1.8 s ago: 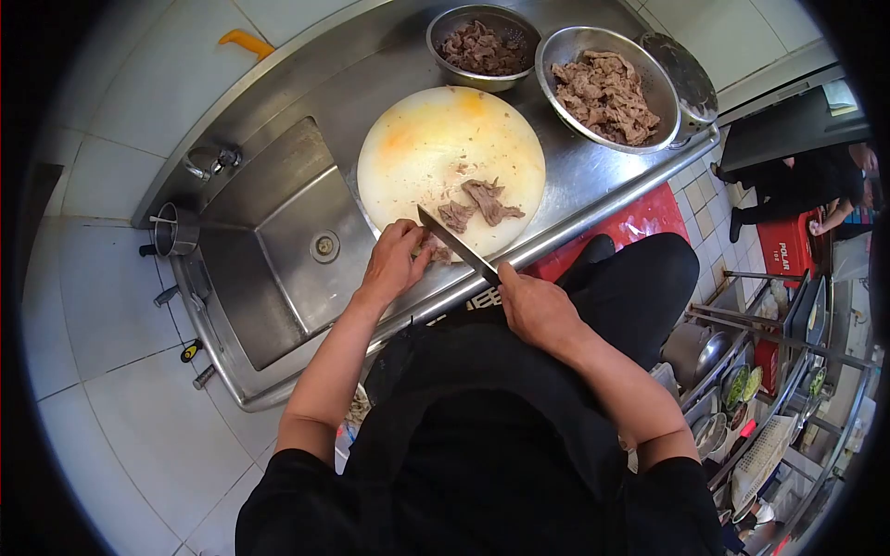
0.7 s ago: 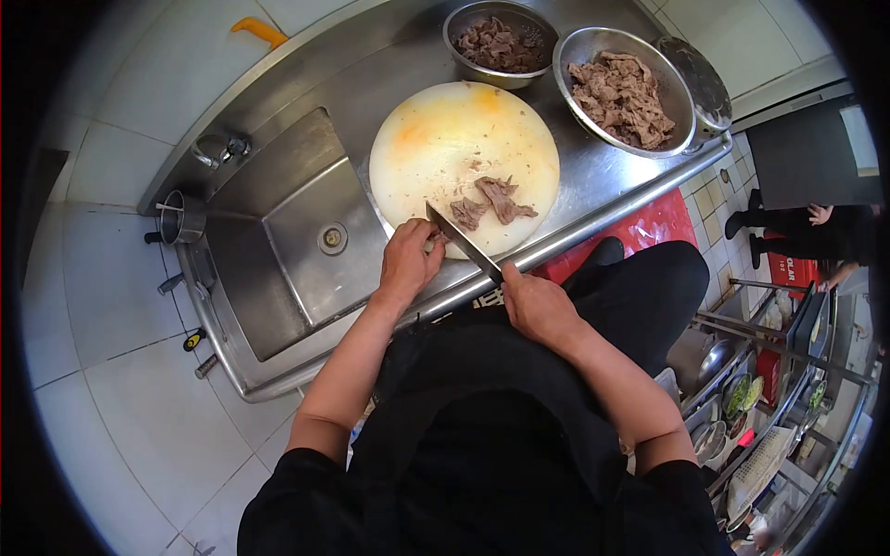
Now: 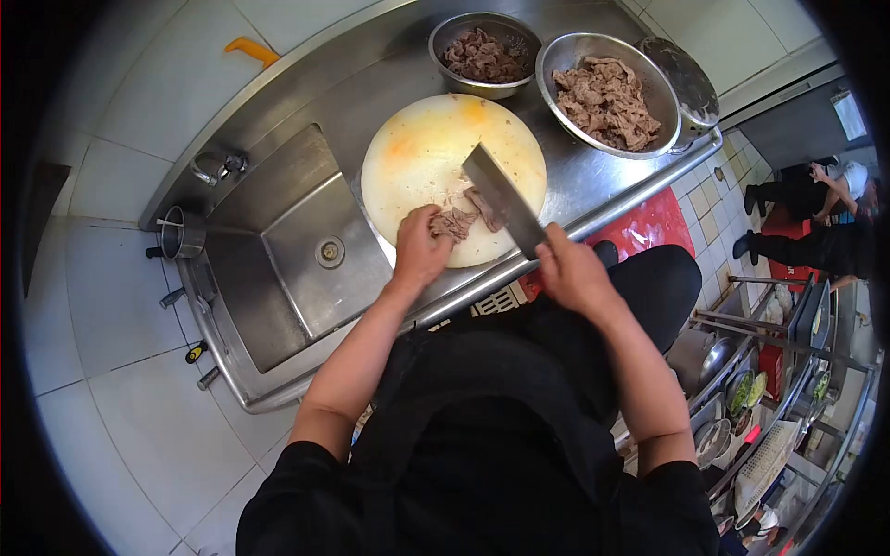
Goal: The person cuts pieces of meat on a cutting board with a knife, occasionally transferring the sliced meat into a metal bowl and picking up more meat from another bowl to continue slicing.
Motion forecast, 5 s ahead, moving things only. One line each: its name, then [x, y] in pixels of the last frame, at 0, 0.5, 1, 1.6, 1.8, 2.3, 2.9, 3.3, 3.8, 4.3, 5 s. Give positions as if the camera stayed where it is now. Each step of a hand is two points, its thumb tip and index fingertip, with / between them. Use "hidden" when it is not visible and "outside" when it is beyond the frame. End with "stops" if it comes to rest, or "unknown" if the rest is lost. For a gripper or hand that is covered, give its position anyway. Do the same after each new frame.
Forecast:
steel cleaver: [506, 203] [546, 178] [541, 188] [521, 211] [503, 222] [500, 215] [496, 232] [482, 208] [491, 241] [466, 218] [475, 234]
small piece of cooked meat: [449, 224] [442, 194] [483, 41] hidden hidden hidden hidden hidden hidden hidden hidden
ragged piece of cooked meat: [484, 208] [484, 208] [484, 208] [472, 220] [480, 214] [479, 212] [472, 222] [464, 227] [459, 231] stops
left hand: [447, 234]/[439, 209] [453, 189]/[445, 191] [489, 37]/[469, 38] [460, 233]/[463, 210] [475, 230]/[481, 213] [478, 232]/[484, 217] [464, 234]/[471, 220] [458, 235]/[470, 220] [458, 238]/[459, 226] [458, 241]/[458, 229] [456, 242]/[458, 234]
right hand: [543, 248]/[550, 241] [578, 222]/[585, 218] [575, 226]/[579, 221] [557, 254]/[563, 250] [551, 272]/[553, 265] [545, 262]/[543, 252] [547, 284]/[544, 270] [526, 249]/[524, 239] [537, 287]/[538, 280] [513, 257]/[510, 249] [520, 268]/[522, 260]

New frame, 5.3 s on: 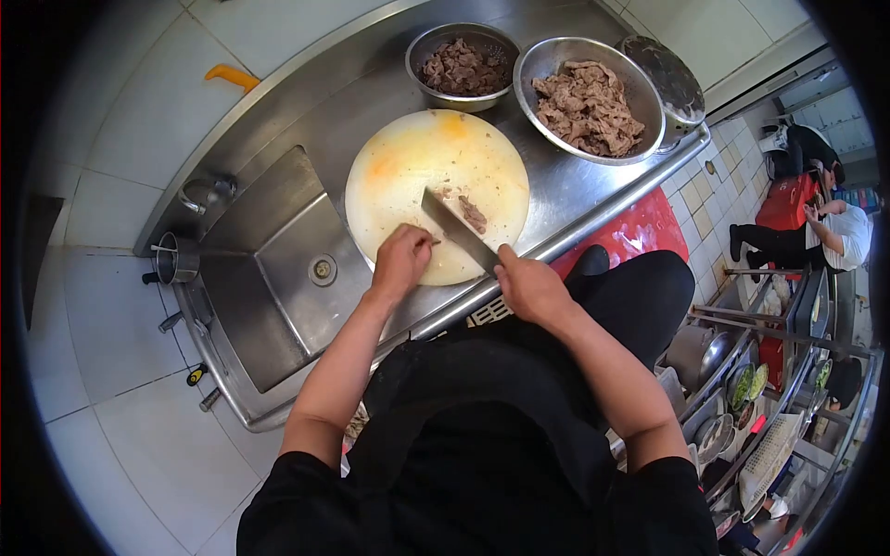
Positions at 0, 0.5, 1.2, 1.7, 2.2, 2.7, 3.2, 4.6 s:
steel cleaver: [462, 232] [529, 168] [503, 185] [504, 187] [526, 200] [528, 200] [512, 188] [507, 186]
ragged piece of cooked meat: [432, 242] [472, 235] [437, 182] [468, 50] hidden hidden hidden hidden
broad slab of cooked meat: hidden hidden hidden hidden hidden [603, 111] [565, 79] [550, 92]
left hand: [433, 252]/[435, 244] [481, 244]/[475, 224] [442, 174]/[437, 189] [470, 35]/[449, 30] [614, 142]/[634, 122] [604, 118]/[609, 105] [558, 54]/[561, 59] [543, 67]/[534, 54]
right hand: [501, 272]/[508, 264] [560, 207]/[567, 201] [545, 218]/[548, 213] [554, 220]/[545, 213] [561, 223]/[549, 212] [557, 219]/[552, 211] [563, 232]/[548, 217] [555, 220]/[543, 209]

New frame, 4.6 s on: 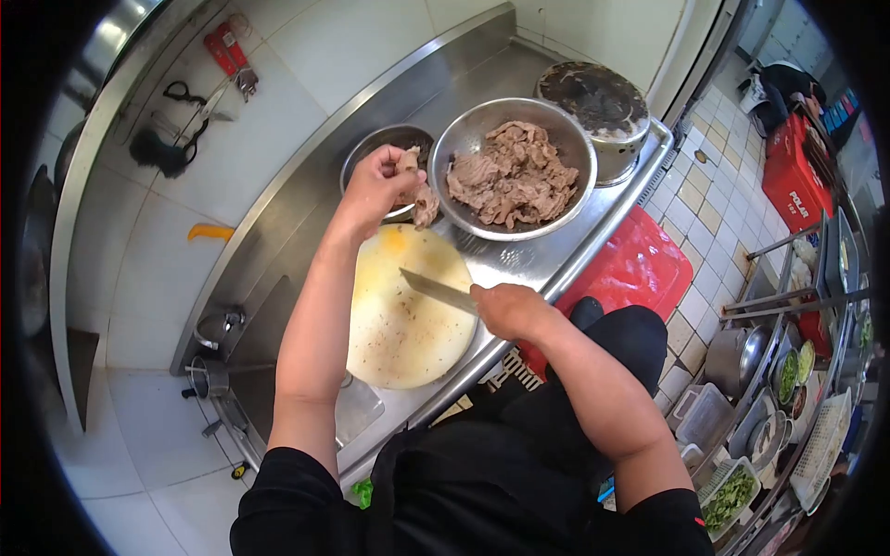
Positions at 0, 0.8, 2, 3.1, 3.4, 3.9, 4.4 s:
steel cleaver: [441, 292] [445, 285] [404, 331] [411, 339] [423, 357] [412, 345] [410, 355]
long piece of cooked meat: [419, 192] [407, 351] [415, 342] [411, 348] [410, 348] [402, 349] [402, 352]
left hand: [424, 176]/[415, 164] [400, 387]/[400, 366] [413, 354]/[406, 336] [409, 353]/[404, 336] [409, 354]/[403, 336] [406, 353]/[398, 340] [404, 351]/[396, 351]
right hand: [493, 312]/[484, 302] [483, 305]/[490, 296] [447, 362]/[452, 355] [456, 377]/[459, 368] [464, 396]/[468, 388] [458, 384]/[457, 372] [448, 394]/[456, 388]

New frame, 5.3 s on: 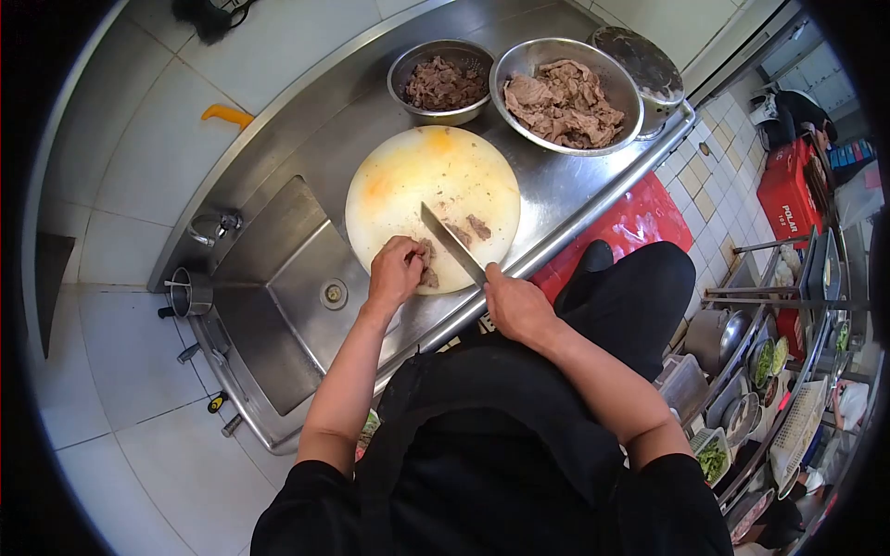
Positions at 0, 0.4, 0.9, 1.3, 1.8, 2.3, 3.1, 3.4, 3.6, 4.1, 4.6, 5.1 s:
steel cleaver: [455, 246] [415, 237] [465, 268] [415, 249] [452, 266] [446, 246] [467, 247] [428, 272] [412, 269] [458, 274] [515, 231] [479, 246]
long piece of cooked meat: [424, 264] [422, 268] [423, 266] [420, 271] [422, 270] [423, 267] [422, 278] [417, 286] [417, 286] [420, 283] [453, 227] [460, 218]
left hand: [422, 256]/[418, 251] [425, 261]/[420, 252] [423, 263]/[416, 254] [423, 273]/[414, 258] [420, 271]/[412, 260] [411, 270]/[408, 255] [429, 283]/[418, 269] [425, 293]/[418, 280] [429, 290]/[419, 282] [426, 285]/[417, 280] [474, 254]/[433, 214] [472, 216]/[456, 196]
right hand: [494, 289]/[499, 282] [463, 280]/[462, 269] [507, 304]/[512, 297] [466, 287]/[464, 278] [505, 308]/[503, 296] [489, 289]/[496, 284] [512, 287]/[513, 279] [482, 306]/[482, 299] [469, 300]/[467, 292] [505, 304]/[510, 297] [535, 265]/[537, 265] [484, 277]/[486, 281]

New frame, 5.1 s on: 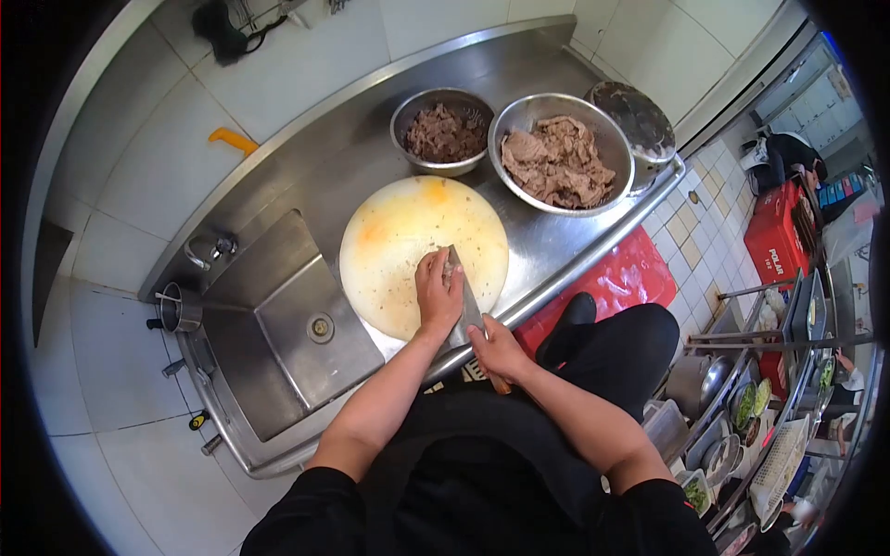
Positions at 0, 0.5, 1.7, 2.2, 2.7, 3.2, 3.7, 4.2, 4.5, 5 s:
steel cleaver: [466, 299] [503, 191] [472, 272] [476, 259] [489, 250] [436, 287] [429, 301] [456, 317] [434, 300] [449, 325]
long piece of cooked meat: [449, 270] [454, 119] hidden hidden hidden hidden hidden hidden hidden hidden
pale piece of cooked meat: hidden hidden [575, 148] [476, 138] [441, 312] [424, 307] [422, 312] [425, 313] [419, 313] [418, 316]
left hand: [462, 269]/[448, 248] [454, 89]/[439, 83] [575, 146]/[570, 153] [460, 138]/[473, 139] [424, 329]/[425, 323] [414, 316]/[414, 304] [422, 321]/[418, 304] stops
right hand: [469, 328]/[470, 332] [522, 229]/[530, 233] [511, 288]/[508, 286] [517, 277]/[517, 274] [528, 271]/[533, 265] [480, 317]/[486, 312] [479, 334]/[480, 329] [501, 347]/[506, 342] [474, 338]/[480, 332] [494, 358]/[496, 351]

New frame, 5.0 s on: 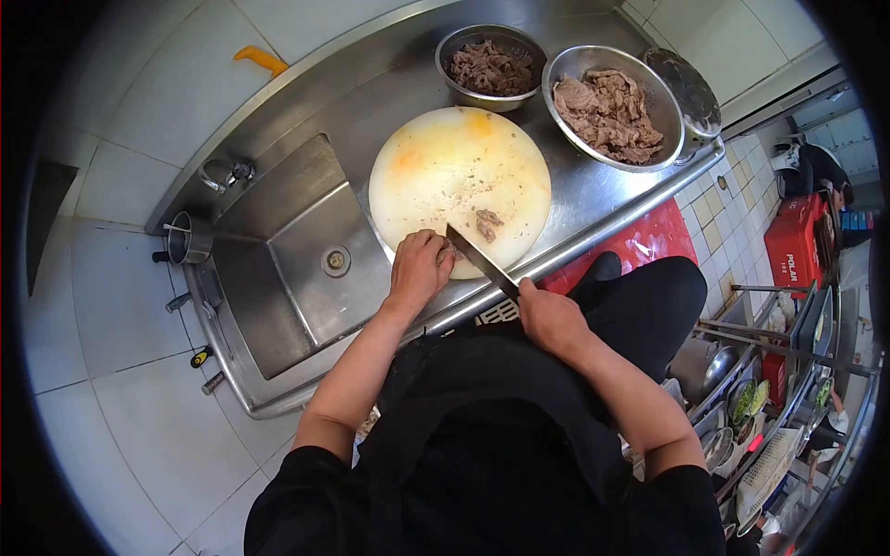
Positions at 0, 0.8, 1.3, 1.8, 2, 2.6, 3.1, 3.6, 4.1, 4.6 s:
steel cleaver: [484, 263] [445, 243] [476, 234] [457, 263] [432, 241] [455, 258] [434, 239] [515, 202] [526, 201] [525, 193]
pale piece of cooked meat: [451, 250] [441, 253] [434, 254] [437, 257] [437, 257] [432, 253] [432, 253] [471, 232] [472, 222] [473, 63]
left hand: [450, 257]/[447, 243] [440, 258]/[437, 245] [435, 259]/[433, 243] [432, 264]/[432, 250] [433, 265]/[431, 252] [431, 261]/[428, 248] [436, 264]/[431, 254] [462, 228]/[452, 215] [492, 240]/[488, 231] [479, 57]/[475, 64]
right hand: [528, 302]/[531, 295] [490, 286]/[492, 280] [510, 278]/[517, 276] [506, 303]/[507, 297] [481, 280]/[481, 273] [502, 298]/[507, 293] [481, 277]/[482, 272] [550, 245]/[559, 241] [560, 235]/[565, 230] [564, 233]/[562, 226]

